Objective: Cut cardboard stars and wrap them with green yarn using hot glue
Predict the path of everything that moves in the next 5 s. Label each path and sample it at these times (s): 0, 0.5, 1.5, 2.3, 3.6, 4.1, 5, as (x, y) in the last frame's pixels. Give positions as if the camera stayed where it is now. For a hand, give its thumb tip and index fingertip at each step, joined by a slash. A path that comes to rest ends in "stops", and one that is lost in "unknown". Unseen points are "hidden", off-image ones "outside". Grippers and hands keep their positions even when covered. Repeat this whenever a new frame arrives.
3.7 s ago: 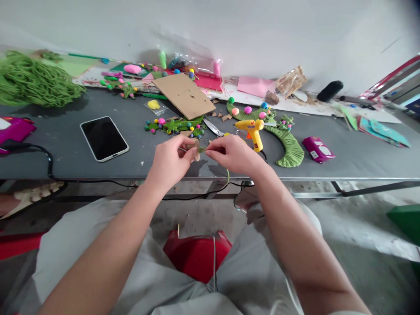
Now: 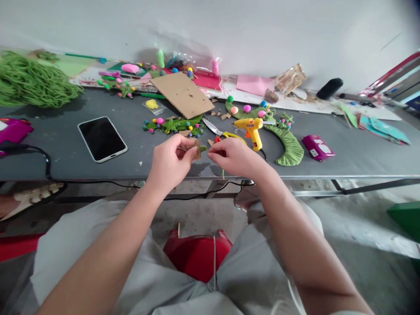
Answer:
small cardboard star: (199, 151) (204, 160) (202, 151) (204, 164) (206, 167) (200, 146) (207, 147)
green yarn strand: (206, 150) (211, 160) (207, 148) (208, 164) (211, 167) (205, 144) (210, 145)
left hand: (198, 150)/(195, 147) (203, 155)/(198, 152) (201, 148)/(195, 145) (205, 162)/(202, 163) (208, 165)/(205, 164) (200, 145)/(194, 142) (199, 150)/(204, 143)
right hand: (212, 155)/(216, 165) (212, 157)/(209, 161) (214, 157)/(223, 167) (216, 160)/(215, 167) (217, 163)/(219, 166) (211, 153)/(209, 161) (210, 151)/(213, 151)

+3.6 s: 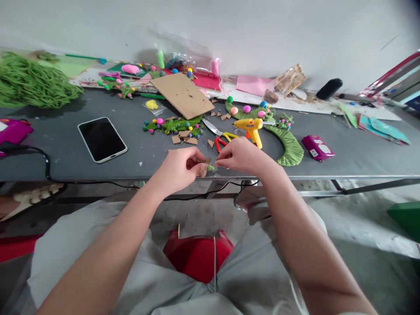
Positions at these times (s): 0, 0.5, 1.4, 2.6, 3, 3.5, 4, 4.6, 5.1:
small cardboard star: (206, 167) (200, 146) (207, 147) (201, 147) (202, 145) (207, 147) (206, 152) (201, 153) (205, 149)
green yarn strand: (211, 167) (205, 144) (210, 146) (205, 144) stops
left hand: (208, 165)/(205, 165) (201, 145)/(195, 143) (199, 151)/(204, 143) (199, 146)/(200, 138) (197, 138)/(208, 146) (210, 151)/(209, 152) (208, 154)/(203, 152) (199, 142)/(207, 151) (207, 152)/(209, 152)
right hand: (217, 163)/(219, 167) (211, 153)/(210, 161) (210, 151)/(213, 151) (207, 151)/(204, 150) (208, 148)/(208, 152) (209, 153)/(213, 156) (209, 149)/(209, 152) (207, 151)/(207, 153) (205, 153)/(208, 155)

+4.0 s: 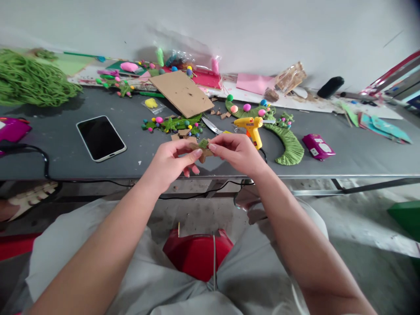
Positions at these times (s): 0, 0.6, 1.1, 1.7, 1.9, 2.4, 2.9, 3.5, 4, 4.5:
small cardboard star: (205, 151) (200, 152) (204, 148) (203, 150) (203, 150) (202, 153) (203, 159) (201, 161) (202, 160) (204, 157)
green yarn strand: (204, 144) (205, 144) (205, 144) (205, 143) (204, 143) (202, 150) stops
left hand: (207, 153)/(202, 151) (198, 141)/(206, 150) (206, 150)/(208, 151) (202, 149)/(197, 141) (204, 148)/(201, 140) (204, 152)/(201, 146) (205, 158)/(204, 151) (205, 162)/(203, 157) (203, 159)/(203, 156) (201, 155)/(201, 153)
right hand: (208, 148)/(208, 150) (206, 150)/(206, 152) (203, 151)/(207, 154) (208, 147)/(207, 148) (208, 149)/(207, 149) (205, 153)/(206, 154) (205, 157)/(204, 159) (204, 158)/(203, 161) (205, 157)/(204, 160) (216, 149)/(223, 152)

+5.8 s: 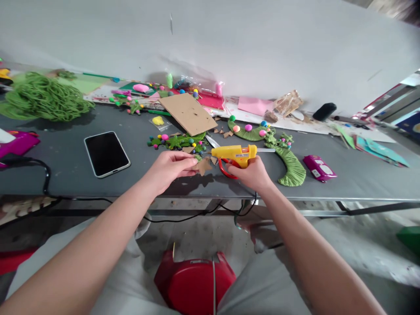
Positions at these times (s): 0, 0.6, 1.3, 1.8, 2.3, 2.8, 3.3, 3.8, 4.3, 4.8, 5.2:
green yarn strand: (198, 158) (198, 159) (198, 159) (199, 159) (202, 162) (205, 163) (202, 162) (202, 161) (206, 166) stops
yellow hot glue gun: (238, 155) (234, 158) (233, 158) (233, 158) (262, 144) (264, 148) stops
left hand: (200, 160)/(198, 159) (200, 161)/(198, 160) (200, 162)/(198, 160) (200, 162)/(198, 161) (203, 164)/(201, 162) (205, 167)/(204, 164) (204, 166)/(203, 163) (200, 168)/(201, 161) (202, 173)/(204, 166) stops
right hand: (229, 167)/(230, 166) (228, 170)/(230, 170) (228, 169)/(230, 170) (228, 168)/(230, 169) (250, 154)/(256, 158) (253, 155)/(259, 157) (265, 162)/(274, 161) (215, 175)/(212, 175) (213, 172)/(210, 174) (213, 174)/(215, 174) (210, 174)/(221, 172)

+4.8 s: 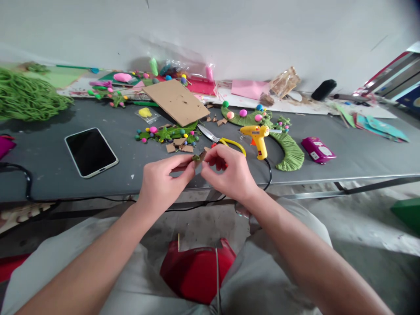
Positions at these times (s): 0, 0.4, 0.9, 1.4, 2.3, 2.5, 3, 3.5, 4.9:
small cardboard star: (199, 161) (197, 161) (199, 162) (200, 161) (201, 164) (202, 165) (203, 167) (202, 169) (207, 178)
left hand: (193, 166)/(196, 158) (192, 166)/(195, 159) (193, 168)/(196, 160) (193, 168)/(196, 161) (194, 168)/(197, 161) (195, 167)/(196, 161) (200, 168)/(198, 162) (200, 167)/(199, 163) (200, 172)/(202, 170)
right hand: (205, 165)/(207, 165) (201, 165)/(213, 162) (203, 164)/(215, 166) (203, 165)/(216, 168) (206, 160)/(219, 166) (205, 160)/(220, 165) (205, 163)/(220, 167) (202, 165)/(217, 168) (200, 169)/(211, 161)

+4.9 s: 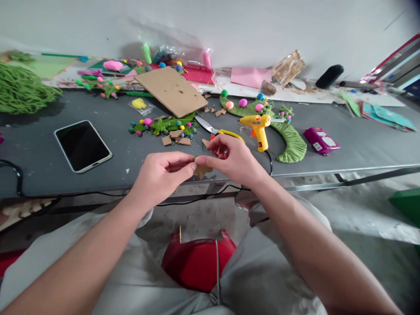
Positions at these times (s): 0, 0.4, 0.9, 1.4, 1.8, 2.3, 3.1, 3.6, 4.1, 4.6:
small cardboard star: (202, 170) (201, 170) (200, 169) (193, 161) stops
left hand: (197, 165)/(199, 162) (196, 166)/(198, 164) (196, 166)/(199, 164) (192, 157)/(192, 155) (186, 155)/(183, 161) (178, 158)/(177, 161) (195, 159)/(195, 160) (207, 165)/(208, 161) (191, 160)/(190, 169) (172, 140)/(171, 152)
right hand: (197, 161)/(209, 153) (196, 163)/(208, 153) (195, 163)/(207, 154) (219, 143)/(222, 144) (252, 136)/(255, 151) (270, 143)/(272, 145) (251, 148)/(256, 151) (205, 164)/(213, 165) (190, 165)/(201, 169) (206, 147)/(211, 152)

